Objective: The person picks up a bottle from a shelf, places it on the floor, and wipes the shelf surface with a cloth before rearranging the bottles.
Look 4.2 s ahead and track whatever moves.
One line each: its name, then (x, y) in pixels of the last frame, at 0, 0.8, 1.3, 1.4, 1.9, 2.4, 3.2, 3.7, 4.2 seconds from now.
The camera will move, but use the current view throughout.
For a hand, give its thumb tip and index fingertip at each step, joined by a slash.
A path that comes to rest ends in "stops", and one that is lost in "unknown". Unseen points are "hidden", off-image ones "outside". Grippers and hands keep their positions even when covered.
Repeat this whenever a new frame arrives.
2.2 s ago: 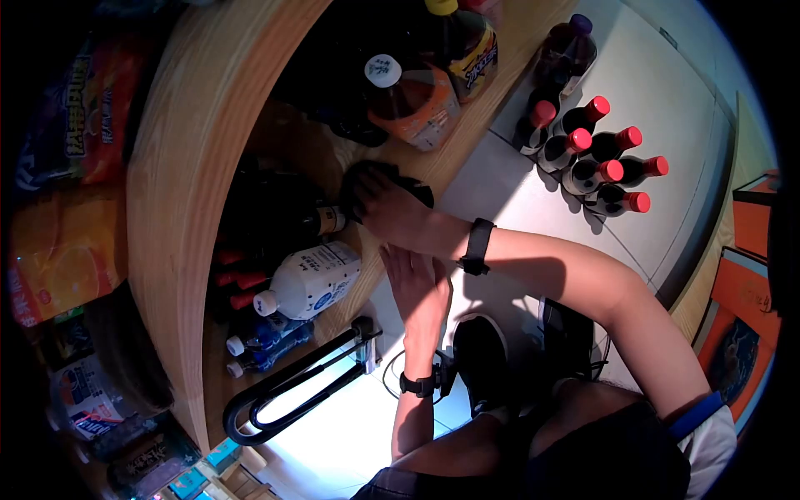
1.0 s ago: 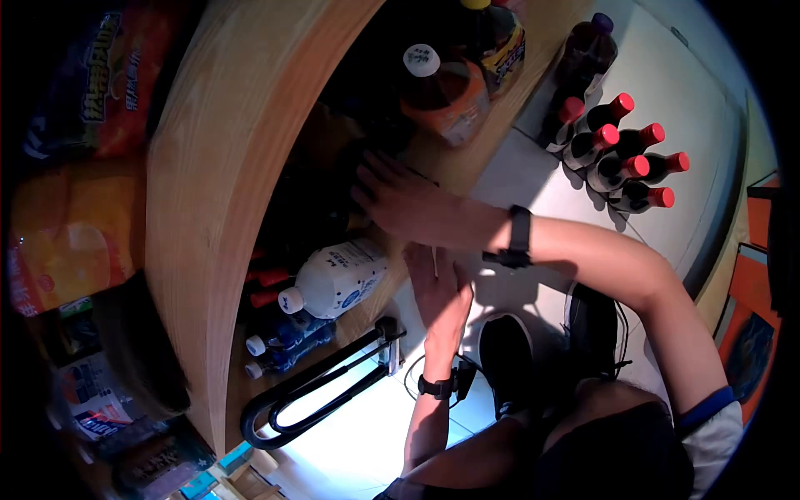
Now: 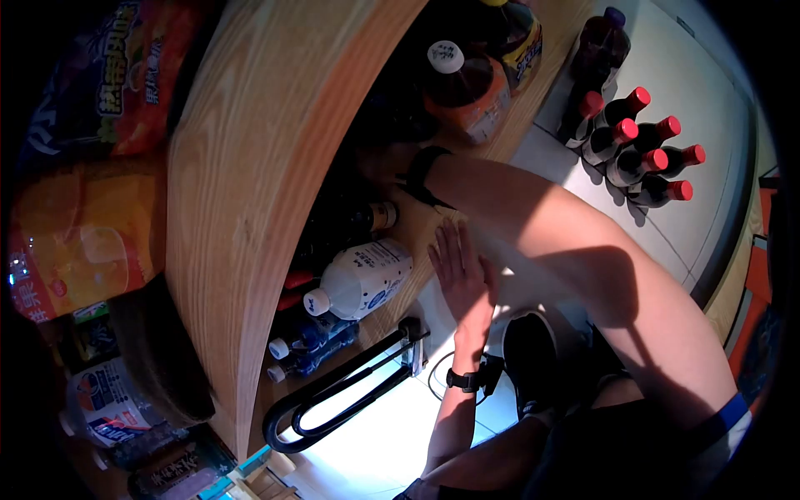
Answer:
black cloth: hidden (382, 164) (394, 168) (398, 169) (409, 177) (424, 184) (451, 205) (460, 202) (402, 168)
right hand: (354, 152)/(345, 135) (372, 174)/(366, 160) (387, 187)/(378, 171) (390, 189)/(381, 174) (411, 206)/(398, 189) (426, 218)/(408, 195) (458, 239)/(438, 220) (481, 238)/(467, 225) (408, 203)/(387, 177)

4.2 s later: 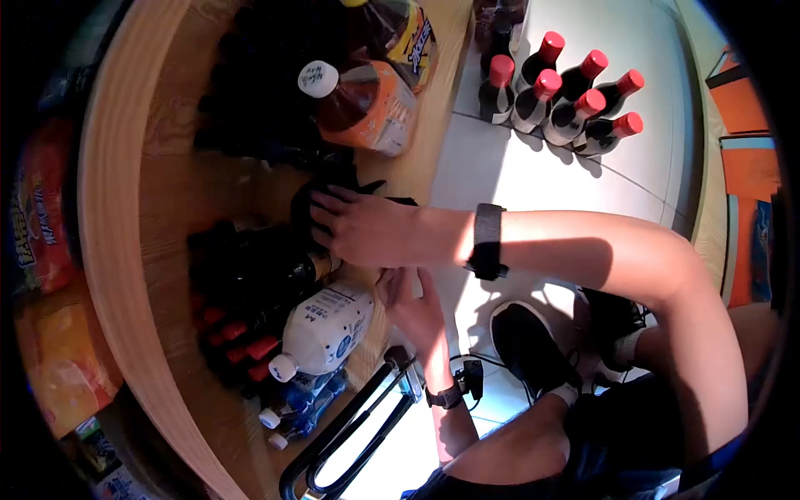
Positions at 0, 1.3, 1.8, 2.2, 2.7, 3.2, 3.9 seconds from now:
black cloth: (328, 206) (269, 190) (268, 192) (277, 196) (291, 194) (307, 198) (333, 202)
right hand: (344, 240)/(316, 221) (286, 219)/(280, 206) (295, 213)/(289, 211) (276, 206)/(275, 205) (302, 217)/(301, 215) (316, 222)/(311, 216) (347, 233)/(329, 223)

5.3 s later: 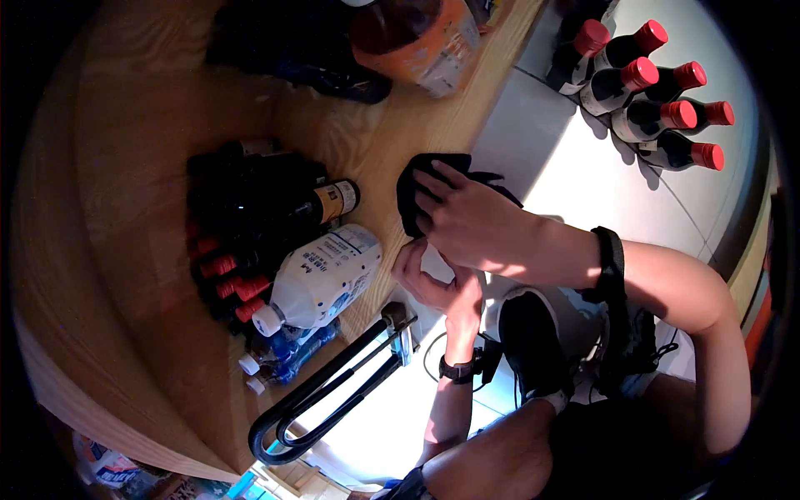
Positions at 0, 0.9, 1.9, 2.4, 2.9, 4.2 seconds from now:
black cloth: (431, 191) (324, 131) (285, 116) (289, 116) (317, 118) (365, 149)
left hand: (448, 246)/(419, 238) (468, 227)/(427, 200) (496, 276)/(470, 248) (477, 218)/(444, 192) (482, 275)/(466, 260) (459, 225)/(439, 197)
right hand: (459, 244)/(436, 215) (331, 164)/(309, 143) (294, 135)/(286, 129) (291, 129)/(290, 129) (308, 132)/(307, 129) (373, 178)/(366, 169)

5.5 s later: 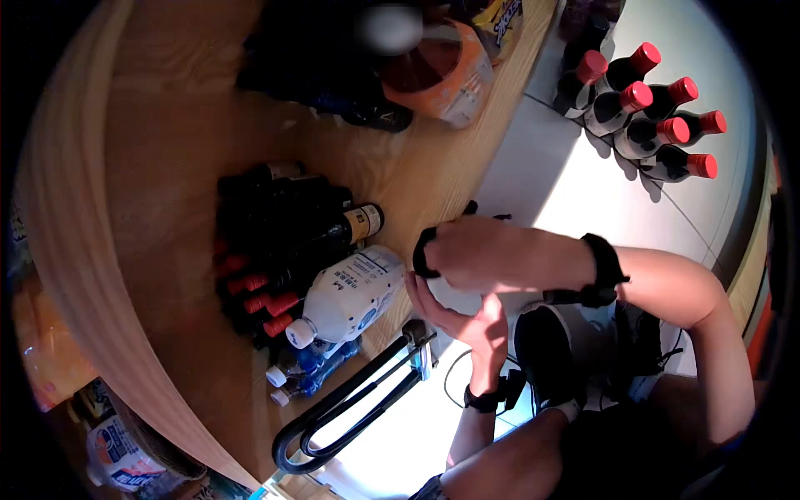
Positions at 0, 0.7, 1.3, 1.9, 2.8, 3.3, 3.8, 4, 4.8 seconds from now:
black cloth: (440, 247) (337, 157) (312, 145) (314, 142) (342, 149) (359, 158) (371, 162) (375, 163) (394, 176)
left hand: (486, 272)/(415, 271) (479, 265)/(441, 241) (474, 263)/(443, 234) (490, 256)/(441, 235) (471, 261)/(446, 234) stops
right hand: (456, 276)/(457, 267) (342, 174)/(323, 163) (331, 164)/(311, 156) (341, 167)/(336, 166) (350, 172)/(339, 163) (368, 180)/(359, 171) (379, 195)/(372, 184) (380, 197)/(374, 185) (411, 210)/(397, 196)

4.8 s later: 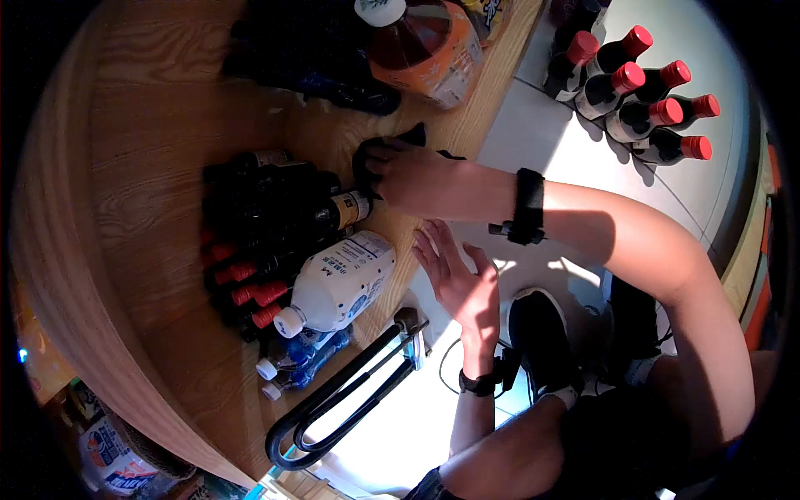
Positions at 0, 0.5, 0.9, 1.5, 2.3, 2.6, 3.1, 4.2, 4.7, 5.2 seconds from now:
black cloth: (382, 160) (406, 174) (370, 159) (198, 129) (127, 129) (127, 124) (142, 122) (191, 120) (205, 122) (217, 123)
left hand: (466, 242)/(433, 214) (468, 240)/(435, 215) (463, 236)/(428, 211) (475, 204)/(450, 175) (478, 207)/(452, 177) (477, 210)/(456, 176) (478, 207)/(455, 174) (476, 206)/(455, 175) (474, 208)/(451, 175) (472, 217)/(449, 188)
right hand: (400, 194)/(386, 181) (419, 212)/(404, 194) (407, 197)/(364, 173) (227, 168)/(189, 148) (139, 170)/(114, 161) (146, 158)/(122, 148) (158, 160)/(133, 152) (211, 157)/(189, 144) (225, 151)/(205, 141) (246, 84)/(221, 80)

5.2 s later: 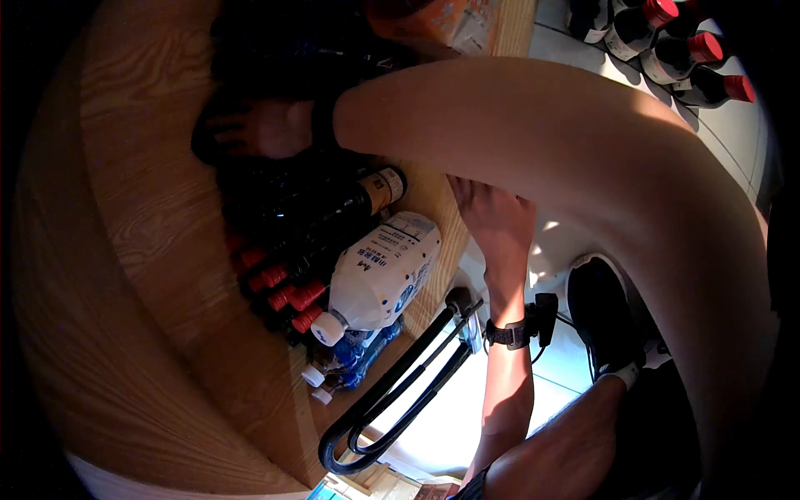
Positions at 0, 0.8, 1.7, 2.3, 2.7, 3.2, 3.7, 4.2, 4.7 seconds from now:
black cloth: (221, 127) (233, 122) (253, 116) (261, 113) (286, 111) (242, 119) (125, 146) (123, 137) (154, 129)
left hand: (517, 182)/(487, 152) (515, 184)/(490, 152) (516, 180)/(488, 148) (516, 170)/(486, 135) (517, 171)/(486, 136) (511, 161)/(477, 129) (516, 167)/(486, 140) stops
right hand: (244, 82)/(215, 84) (265, 139)/(229, 141) (265, 161)/(251, 153) (279, 106)/(252, 103) (317, 125)/(306, 114) (270, 147)/(243, 139) (148, 187)/(114, 178) (131, 181)/(106, 170) (162, 174)/(137, 152)

